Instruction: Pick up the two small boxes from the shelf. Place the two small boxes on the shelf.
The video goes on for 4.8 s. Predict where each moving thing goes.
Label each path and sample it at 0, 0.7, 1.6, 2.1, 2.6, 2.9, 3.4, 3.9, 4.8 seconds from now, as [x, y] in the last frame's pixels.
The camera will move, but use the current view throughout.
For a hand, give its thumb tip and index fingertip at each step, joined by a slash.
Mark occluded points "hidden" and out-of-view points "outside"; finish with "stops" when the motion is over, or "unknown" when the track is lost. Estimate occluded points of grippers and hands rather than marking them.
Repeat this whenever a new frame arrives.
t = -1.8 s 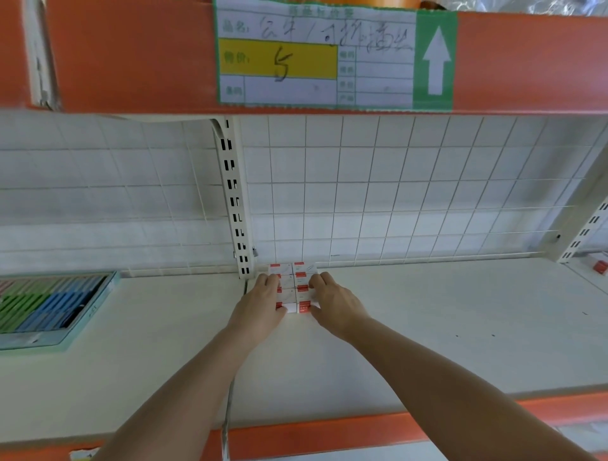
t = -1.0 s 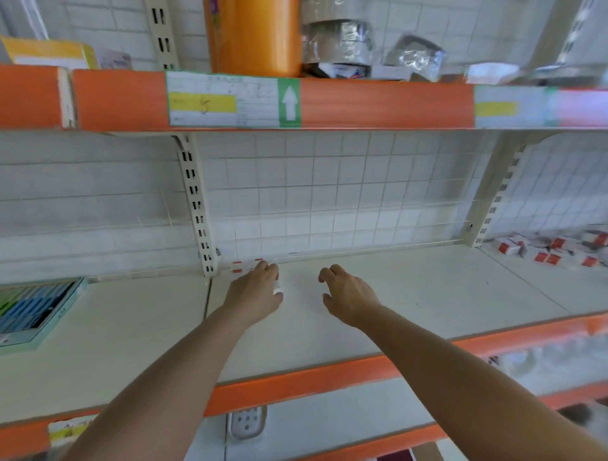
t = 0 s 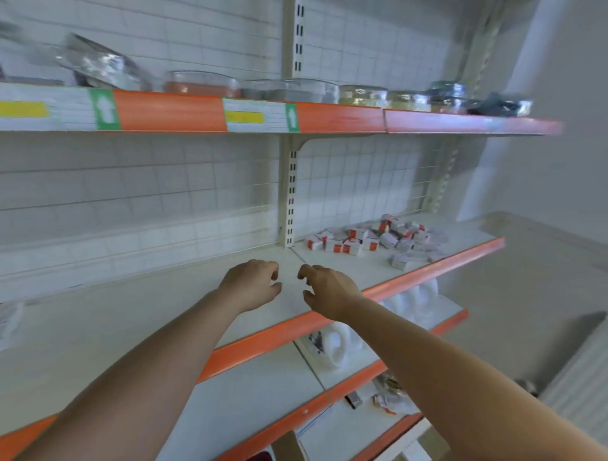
small white and red staple box: hidden hidden [361, 234] [361, 234] [360, 234] [360, 232] [350, 233] [321, 243] [215, 294]
small white and red staple box: hidden hidden hidden [380, 226] [375, 228] [375, 224] [367, 229] [339, 237] [249, 284]
left hand: [282, 279]/[275, 274] [348, 252]/[342, 248] [370, 227]/[365, 226] [366, 234]/[356, 222] [367, 233]/[361, 225] [365, 230]/[359, 222] [356, 231]/[348, 224] [329, 241]/[318, 234] [225, 291]/[212, 277]
right hand: [305, 287]/[301, 271] [371, 263]/[366, 250] [394, 229]/[389, 221] [382, 225]/[378, 220] [375, 229]/[374, 226] [375, 225]/[369, 217] [368, 228]/[358, 219] [340, 237]/[327, 228] [250, 286]/[232, 270]

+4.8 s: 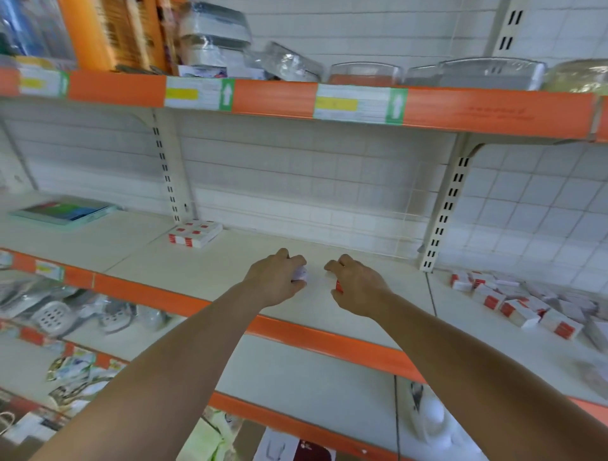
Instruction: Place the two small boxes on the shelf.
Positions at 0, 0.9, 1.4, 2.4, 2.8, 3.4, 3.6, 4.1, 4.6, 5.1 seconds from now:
small white and red staple box: [299, 275] [237, 249] [214, 234] [146, 228] [154, 242] stops
small white and red staple box: [333, 282] [262, 254] [237, 241] [172, 238] [172, 248] stops
left hand: [305, 276]/[305, 259] [243, 250]/[241, 237] [219, 235]/[219, 224] [155, 234]/[161, 224] [162, 249]/[166, 241] [157, 258]/[171, 241] [155, 251]/[168, 241] [159, 250]/[172, 240] stops
right hand: [333, 284]/[326, 262] [261, 254]/[253, 237] [235, 242]/[230, 228] [173, 241]/[176, 225] [173, 254]/[177, 240] [177, 252]/[188, 237] [175, 252]/[187, 240] [163, 249]/[181, 236] [174, 255]/[179, 238] [180, 250]/[183, 238]

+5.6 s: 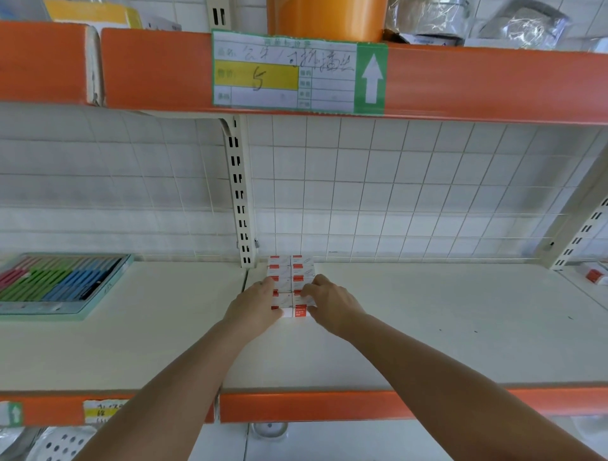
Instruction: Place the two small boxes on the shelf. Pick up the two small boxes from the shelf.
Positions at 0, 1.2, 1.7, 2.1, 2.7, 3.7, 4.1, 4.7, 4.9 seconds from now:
left hand: [280, 306]/[276, 286] [307, 290]/[299, 284] [389, 306]/[381, 297] [502, 322]/[486, 309] outside outside outside outside outside
right hand: [306, 302]/[301, 287] [353, 302]/[348, 280] [431, 314]/[426, 291] [550, 332]/[538, 306] outside outside outside outside outside

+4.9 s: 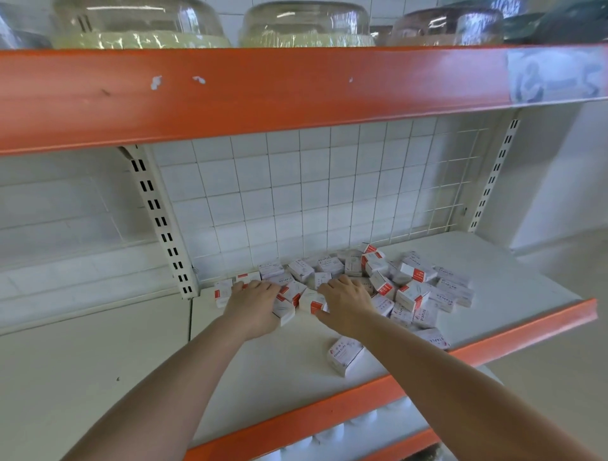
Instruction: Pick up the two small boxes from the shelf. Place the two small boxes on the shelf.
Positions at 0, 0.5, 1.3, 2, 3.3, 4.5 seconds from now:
small white and red staple box: [283, 309] [286, 312] [284, 316] [274, 314] [56, 417] outside
small white and red staple box: [312, 302] [311, 302] [305, 317] [302, 311] [108, 401] outside
left hand: [276, 309]/[281, 283] [279, 313]/[281, 295] [276, 317]/[277, 299] [265, 317]/[285, 294] [16, 443]/[45, 408] outside
right hand: [314, 305]/[318, 285] [309, 301]/[318, 286] [307, 322]/[315, 301] [300, 320]/[298, 296] [95, 413]/[84, 373] outside

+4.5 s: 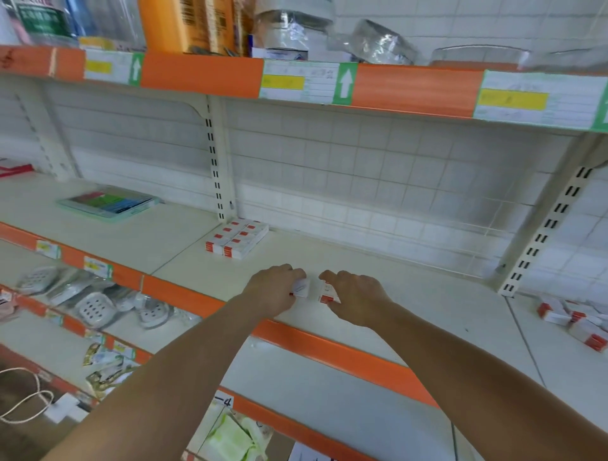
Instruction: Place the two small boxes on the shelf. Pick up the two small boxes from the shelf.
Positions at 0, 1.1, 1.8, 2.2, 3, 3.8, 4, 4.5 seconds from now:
small white and red staple box: [300, 288] [234, 251] [206, 252] [210, 252] [211, 253] [204, 253] stops
small white and red staple box: [328, 293] [248, 250] [205, 249] [205, 248] [205, 248] [211, 252] [213, 253] [218, 256]
left hand: [290, 289]/[304, 273] [224, 253]/[238, 244] [198, 252]/[210, 243] [204, 251]/[215, 240] [208, 251]/[213, 242] [266, 256]/[268, 250] [290, 266]/[292, 260] [379, 303]/[375, 293]
right hand: [324, 293]/[318, 268] [258, 256]/[260, 240] [216, 259]/[224, 241] [216, 255]/[225, 240] [216, 255]/[226, 240] [279, 261]/[290, 246] [305, 274]/[317, 257] [400, 314]/[409, 292]

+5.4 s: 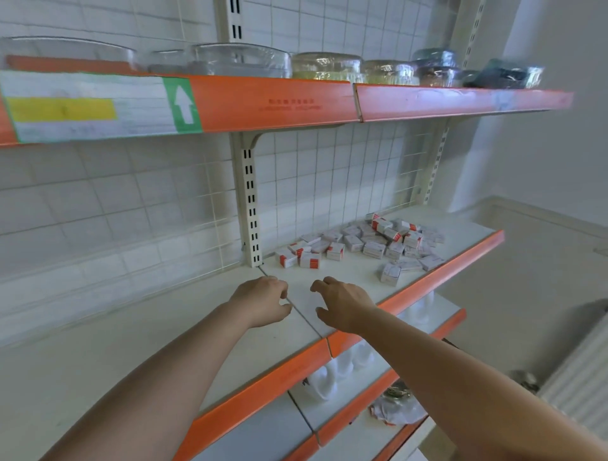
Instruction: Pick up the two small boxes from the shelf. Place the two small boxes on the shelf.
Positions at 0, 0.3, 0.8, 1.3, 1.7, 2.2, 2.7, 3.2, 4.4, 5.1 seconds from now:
small white and red staple box: [310, 260] [310, 260] [310, 260] [317, 260] [317, 261] [317, 261] [318, 262] [303, 272] [159, 367] [25, 446]
small white and red staple box: [335, 251] [335, 251] [335, 251] [335, 251] [337, 253] [335, 255] [337, 255] [330, 262] [208, 344] [93, 410]
left hand: [292, 301]/[285, 292] [311, 281]/[306, 271] [321, 269]/[316, 260] [318, 260]/[313, 246] [318, 256]/[313, 248] [315, 252]/[314, 252] [315, 256]/[317, 252] [300, 269]/[303, 256] [146, 378]/[161, 347] outside/[25, 422]
right hand: [316, 303]/[311, 281] [332, 282]/[329, 262] [350, 267]/[345, 250] [357, 251]/[343, 235] [349, 252]/[327, 238] [341, 251]/[324, 245] [343, 253]/[326, 245] [337, 261]/[316, 249] [214, 347]/[183, 326] [96, 414]/[55, 395]

